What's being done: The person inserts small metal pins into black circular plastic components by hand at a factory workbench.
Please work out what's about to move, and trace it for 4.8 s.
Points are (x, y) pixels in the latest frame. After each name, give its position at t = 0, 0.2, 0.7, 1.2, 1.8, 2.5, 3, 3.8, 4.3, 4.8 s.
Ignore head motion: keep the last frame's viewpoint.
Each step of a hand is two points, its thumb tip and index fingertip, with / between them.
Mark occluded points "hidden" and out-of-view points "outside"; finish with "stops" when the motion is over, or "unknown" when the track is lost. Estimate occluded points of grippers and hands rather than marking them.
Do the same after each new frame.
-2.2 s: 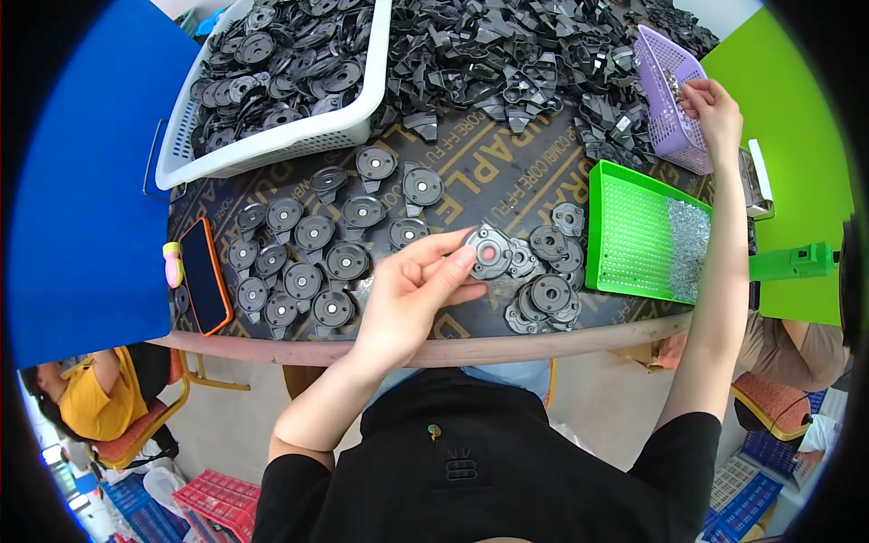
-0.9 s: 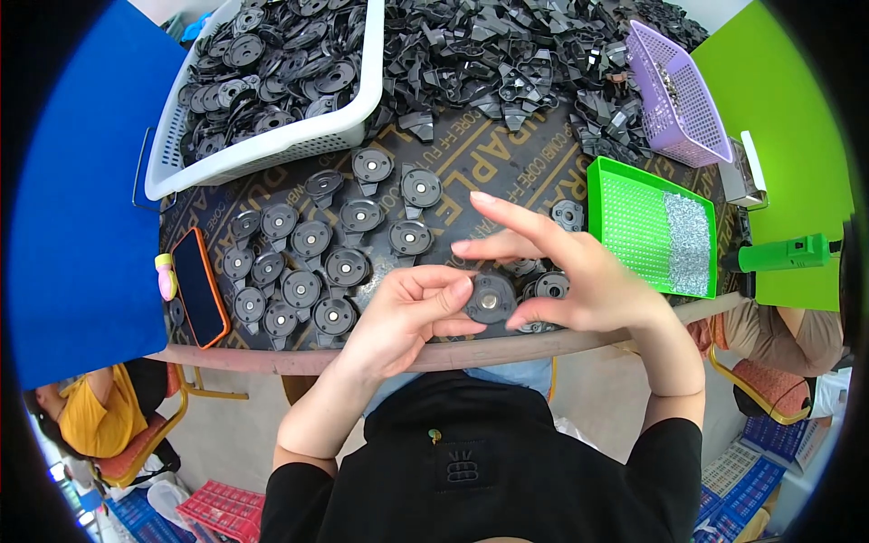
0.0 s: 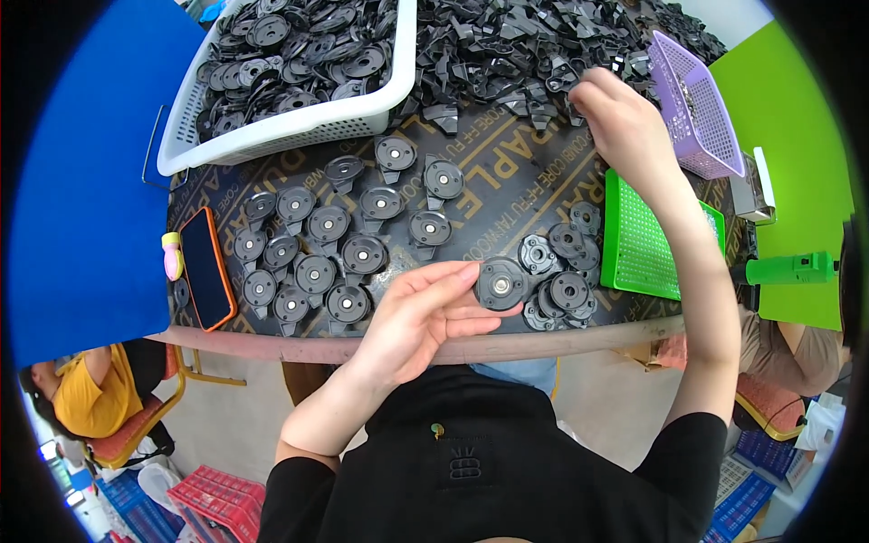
black round plastic disc: (501, 284) (501, 275) (490, 238) (475, 197) (481, 176) (487, 155) stops
black round plastic disc: (536, 252) (536, 252) (536, 252) (536, 252) (536, 252) (530, 252) (515, 268) (503, 279) (506, 274) hidden
black winged plastic bracket: hidden (526, 221) (511, 281) (481, 194) (478, 183) (476, 171) stops
black winged plastic bracket: hidden hidden hidden hidden hidden hidden hidden (554, 111) (549, 150) (510, 270)
small metal pin: (501, 285) (500, 276) hidden hidden hidden (488, 154) stops
small metal pin: hidden hidden hidden hidden hidden hidden (518, 270) (504, 283) (507, 275) hidden
left hand: (461, 264)/(494, 267) (465, 262)/(495, 258) (475, 264)/(506, 262) (471, 223)/(477, 194) (498, 192)/(501, 165) (528, 263)/(526, 244) (481, 246)/(494, 253) (474, 272)/(486, 266) (472, 263)/(490, 265) (473, 259)/(497, 258)
right hand: (585, 116)/(579, 104) (554, 246)/(565, 218) (543, 297)/(533, 286) (679, 95)/(685, 76) (681, 112)/(679, 107) (653, 115)/(656, 108) (543, 281)/(536, 265) (567, 127)/(561, 107) (565, 165)/(551, 130) (550, 281)/(524, 256)

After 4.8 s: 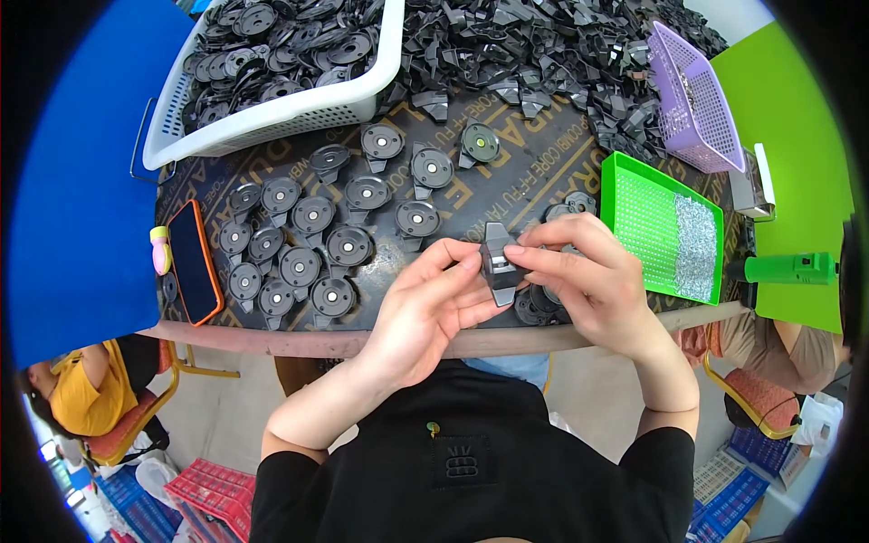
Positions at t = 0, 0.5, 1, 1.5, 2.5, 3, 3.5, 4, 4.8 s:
black round plastic disc: hidden hidden hidden (426, 296) (386, 271) stops
black round plastic disc: (563, 284) (563, 284) (563, 284) (563, 284) (567, 277) (543, 250) (537, 287) (520, 274) (502, 258)
black winged plastic bracket: (501, 263) (498, 272) (496, 270) (425, 326) (387, 298) (387, 298) (387, 298) hidden hidden
small metal pin: hidden hidden hidden (416, 302) (397, 275) (397, 275) (397, 275) (397, 275) hidden
left hand: (463, 252)/(489, 251) (463, 258)/(482, 260) (464, 263)/(481, 268) (410, 329)/(432, 309) (561, 304)/(562, 281) (516, 245)/(522, 213) (513, 288)/(529, 251) (502, 281)/(512, 243) (468, 250)/(494, 236)
right hand: (543, 275)/(516, 250) (542, 283)/(514, 258) (540, 277)/(511, 254) (679, 82)/(685, 64) (680, 95)/(680, 92) (678, 93)/(677, 91) (672, 100)/(669, 95) (686, 96)/(686, 90) (542, 266)/(530, 257)

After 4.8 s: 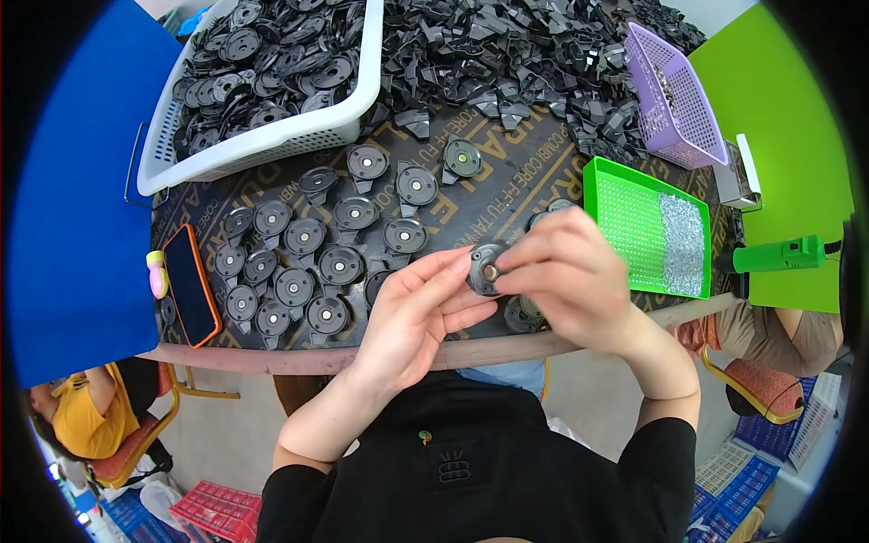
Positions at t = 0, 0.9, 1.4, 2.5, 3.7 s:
black round plastic disc: (489, 269) (487, 268) hidden hidden (475, 207)
black winged plastic bracket: hidden (569, 171) (495, 277) (498, 284) (471, 202)
left hand: (457, 263)/(482, 247) (452, 258)/(477, 247) (457, 264)/(485, 253) (463, 268)/(487, 263) (467, 242)/(472, 229)
right hand: (529, 274)/(515, 265) (592, 194)/(587, 167) (537, 287)/(524, 276) (542, 291)/(525, 285) (653, 113)/(646, 95)

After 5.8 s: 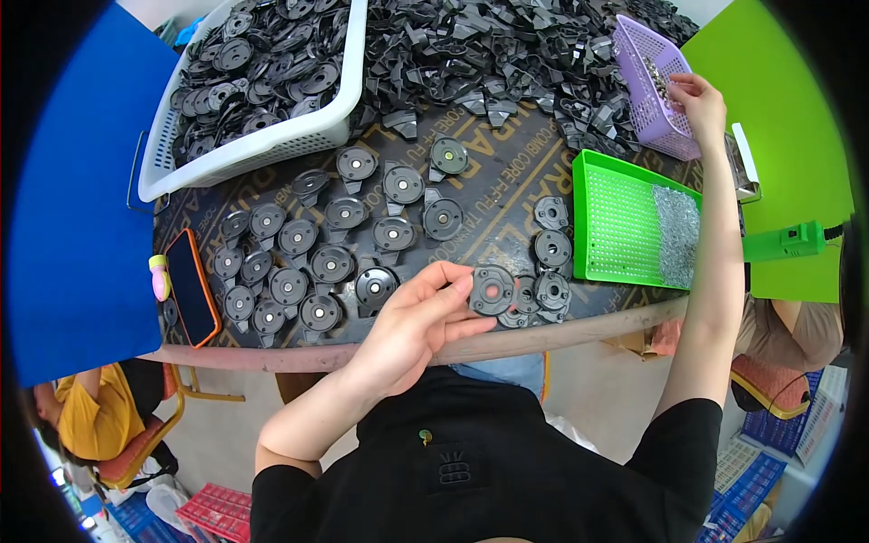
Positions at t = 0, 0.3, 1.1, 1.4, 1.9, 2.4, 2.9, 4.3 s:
black round plastic disc: (490, 289) (488, 261) (473, 268) (468, 261) (468, 291) (468, 319) (423, 281) hidden
black round plastic disc: hidden hidden (517, 292) (517, 292) (517, 292) (517, 292) (517, 292) (479, 277)
black winged plastic bracket: hidden hidden hidden (587, 85) (489, 264) (474, 323) hidden hidden
small metal pin: hidden hidden (475, 268) (471, 261) (454, 269) (439, 277) (425, 283) hidden
left hand: (461, 279)/(483, 280) (455, 261)/(470, 254) (440, 264)/(453, 260) (433, 257)/(449, 254) (443, 254)/(468, 253) (458, 341)/(474, 304) (414, 321)/(421, 294) (448, 259)/(462, 261)
right hand: (666, 85)/(668, 79) (517, 240)/(518, 223) (560, 113)/(570, 95) (582, 96)/(590, 77) (506, 277)/(512, 239) (613, 135)/(618, 103) (654, 118)/(648, 111) (492, 298)/(491, 280)

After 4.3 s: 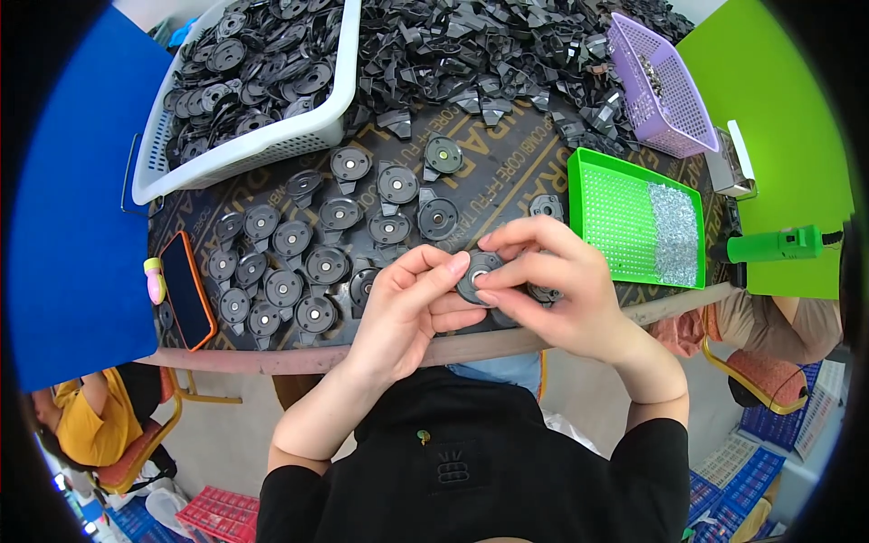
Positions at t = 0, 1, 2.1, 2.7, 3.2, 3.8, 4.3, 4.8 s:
black round plastic disc: (479, 277) (462, 262) (497, 241) (491, 181) (486, 146) stops
black round plastic disc: (546, 209) (546, 209) (546, 209) (546, 209) (545, 214) (472, 280) (389, 328) (343, 332)
black winged plastic bracket: hidden (553, 117) (502, 237) hidden hidden (477, 164) stops
small metal pin: (479, 278) (460, 262) hidden hidden (486, 146) stops
left hand: (448, 258)/(462, 260) (428, 258)/(450, 254) (493, 261)/(506, 225) (468, 159)/(497, 143) (539, 201)/(552, 185) (473, 287)/(478, 242) (386, 337)/(392, 293) (330, 341)/(323, 309)
right hand: (492, 298)/(491, 280) (570, 130)/(555, 103) (668, 61)/(668, 49) (651, 92)/(648, 90) (652, 93)/(652, 89) (646, 84)/(646, 82) (649, 94)/(650, 89) (653, 100)/(655, 95)

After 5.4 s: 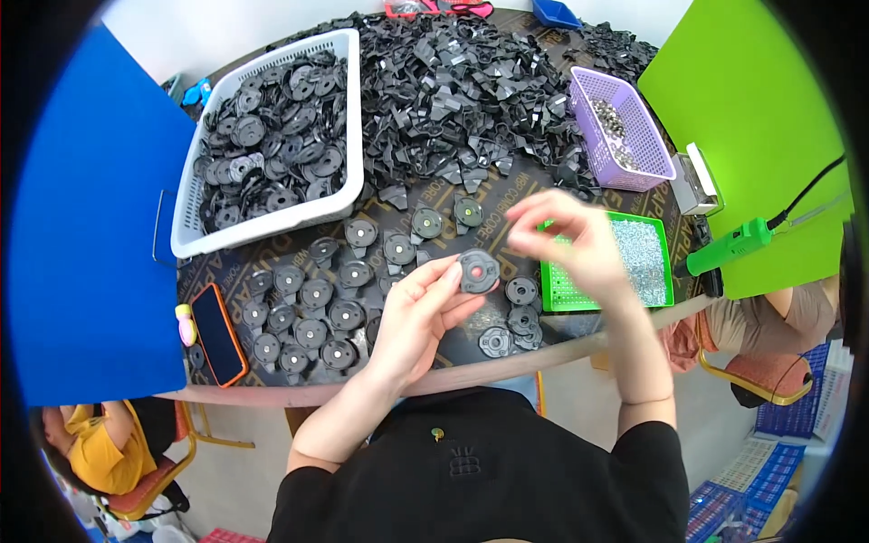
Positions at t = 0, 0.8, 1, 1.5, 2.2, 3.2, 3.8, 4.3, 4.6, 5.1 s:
black round plastic disc: (477, 271) (443, 287) (446, 284) (452, 293) (461, 306) (472, 246) stops
black round plastic disc: (521, 291) (521, 291) (521, 291) hidden hidden hidden (493, 282) (475, 286) (464, 280) (452, 288)
black winged plastic bracket: hidden hidden (584, 167) (464, 285) (461, 299) (469, 262) (469, 262) (469, 262) hidden hidden
small metal pin: hidden (443, 286) (446, 283) hidden hidden (472, 246) stops
left hand: (452, 268)/(473, 257) (416, 293)/(434, 274) (416, 287)/(435, 269) (434, 288)/(451, 268) (446, 303)/(445, 290) (519, 303)/(540, 274) (494, 284)/(497, 271) (461, 282)/(474, 274) (446, 282)/(460, 268) (425, 285)/(445, 277)
right hand: (520, 243)/(521, 236) (588, 183)/(573, 170) (599, 177)/(585, 155) (486, 297)/(473, 266) (500, 298)/(478, 269) (614, 130)/(618, 127) (613, 129)/(615, 127) (625, 122)/(630, 118) (537, 216)/(537, 206) (486, 270)/(484, 245)

